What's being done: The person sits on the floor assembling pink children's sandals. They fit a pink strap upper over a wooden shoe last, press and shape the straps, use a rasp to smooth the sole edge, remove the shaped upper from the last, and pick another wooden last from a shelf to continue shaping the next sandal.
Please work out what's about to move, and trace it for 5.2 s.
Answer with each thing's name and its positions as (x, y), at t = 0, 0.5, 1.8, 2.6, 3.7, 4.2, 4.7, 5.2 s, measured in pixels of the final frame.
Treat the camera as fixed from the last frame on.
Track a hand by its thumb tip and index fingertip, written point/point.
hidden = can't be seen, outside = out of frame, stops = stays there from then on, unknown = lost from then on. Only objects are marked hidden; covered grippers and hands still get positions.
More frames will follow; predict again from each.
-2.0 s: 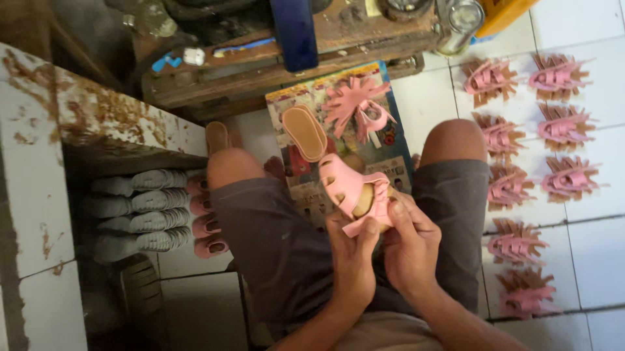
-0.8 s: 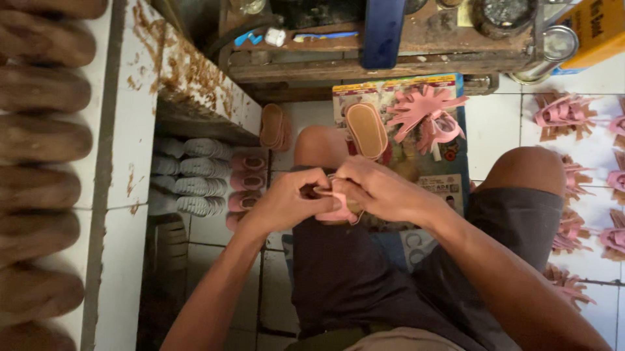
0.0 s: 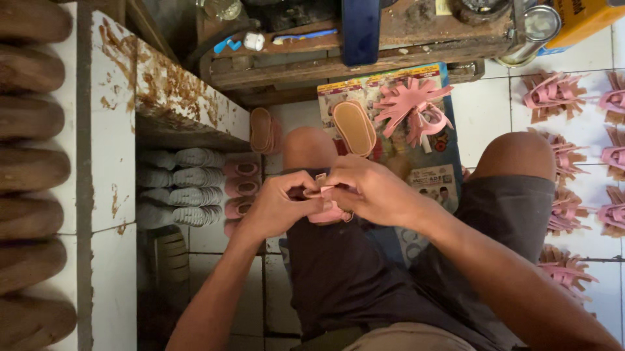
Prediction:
pink sandal upper on wooden last: (329, 203) (337, 210) (371, 214) (360, 198) (341, 203) (343, 210) (355, 189) (367, 183)
left hand: (326, 204)/(318, 201) (335, 233)/(326, 207) (341, 241)/(334, 238) (327, 227)/(366, 213) (336, 228)/(322, 221) (337, 234)/(330, 224) (344, 221)/(328, 217) (361, 217)/(348, 168)
right hand: (329, 198)/(328, 190) (336, 223)/(341, 170) (382, 203)/(358, 177) (346, 169)/(353, 184) (336, 193)/(330, 185) (354, 212)/(333, 201) (403, 179)/(406, 152) (387, 210)/(377, 169)

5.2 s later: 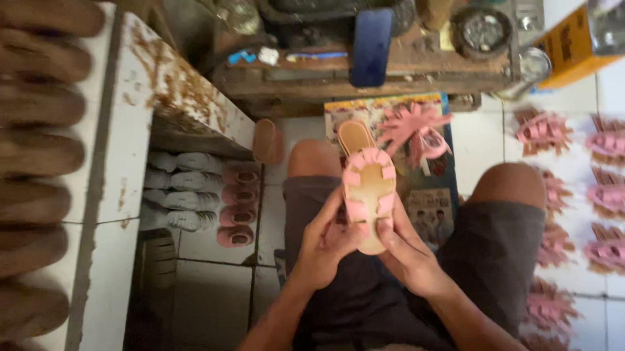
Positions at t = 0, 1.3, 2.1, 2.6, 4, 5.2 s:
pink sandal upper on wooden last: (369, 198) (330, 191) (332, 205) (350, 233) (355, 233) (291, 201)
left hand: (362, 231)/(351, 182) (317, 186)/(323, 166) (344, 210)/(333, 188) (331, 231)/(348, 200) (366, 267)/(344, 203) (269, 189)/(288, 167)
right hand: (387, 226)/(378, 186) (349, 184)/(340, 153) (348, 209)/(338, 188) (384, 205)/(366, 191) (400, 175)/(408, 154) (425, 176)/(431, 164)

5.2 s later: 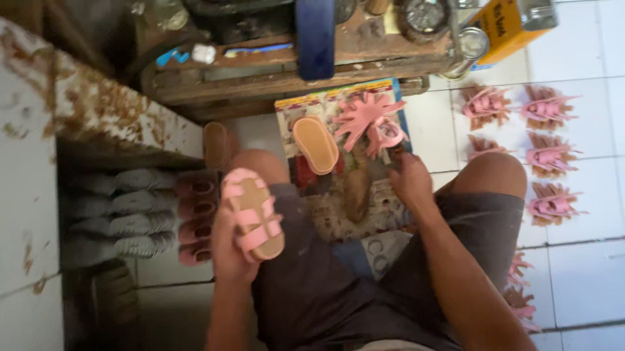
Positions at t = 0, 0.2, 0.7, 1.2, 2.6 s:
pink sandal upper on wooden last: (252, 214) (265, 211) (281, 207) (290, 197) (296, 191)
reddish-brown rasp tool: hidden hidden (391, 202) (333, 199) (343, 211)
left hand: (225, 207)/(244, 177) (242, 201)/(255, 181) (278, 193)/(265, 165) (294, 181)/(277, 156) (293, 175)/(286, 155)
right hand: (386, 164)/(390, 151) (377, 153)/(388, 123) (401, 215)/(416, 235) (347, 223)/(346, 191) (354, 219)/(346, 198)

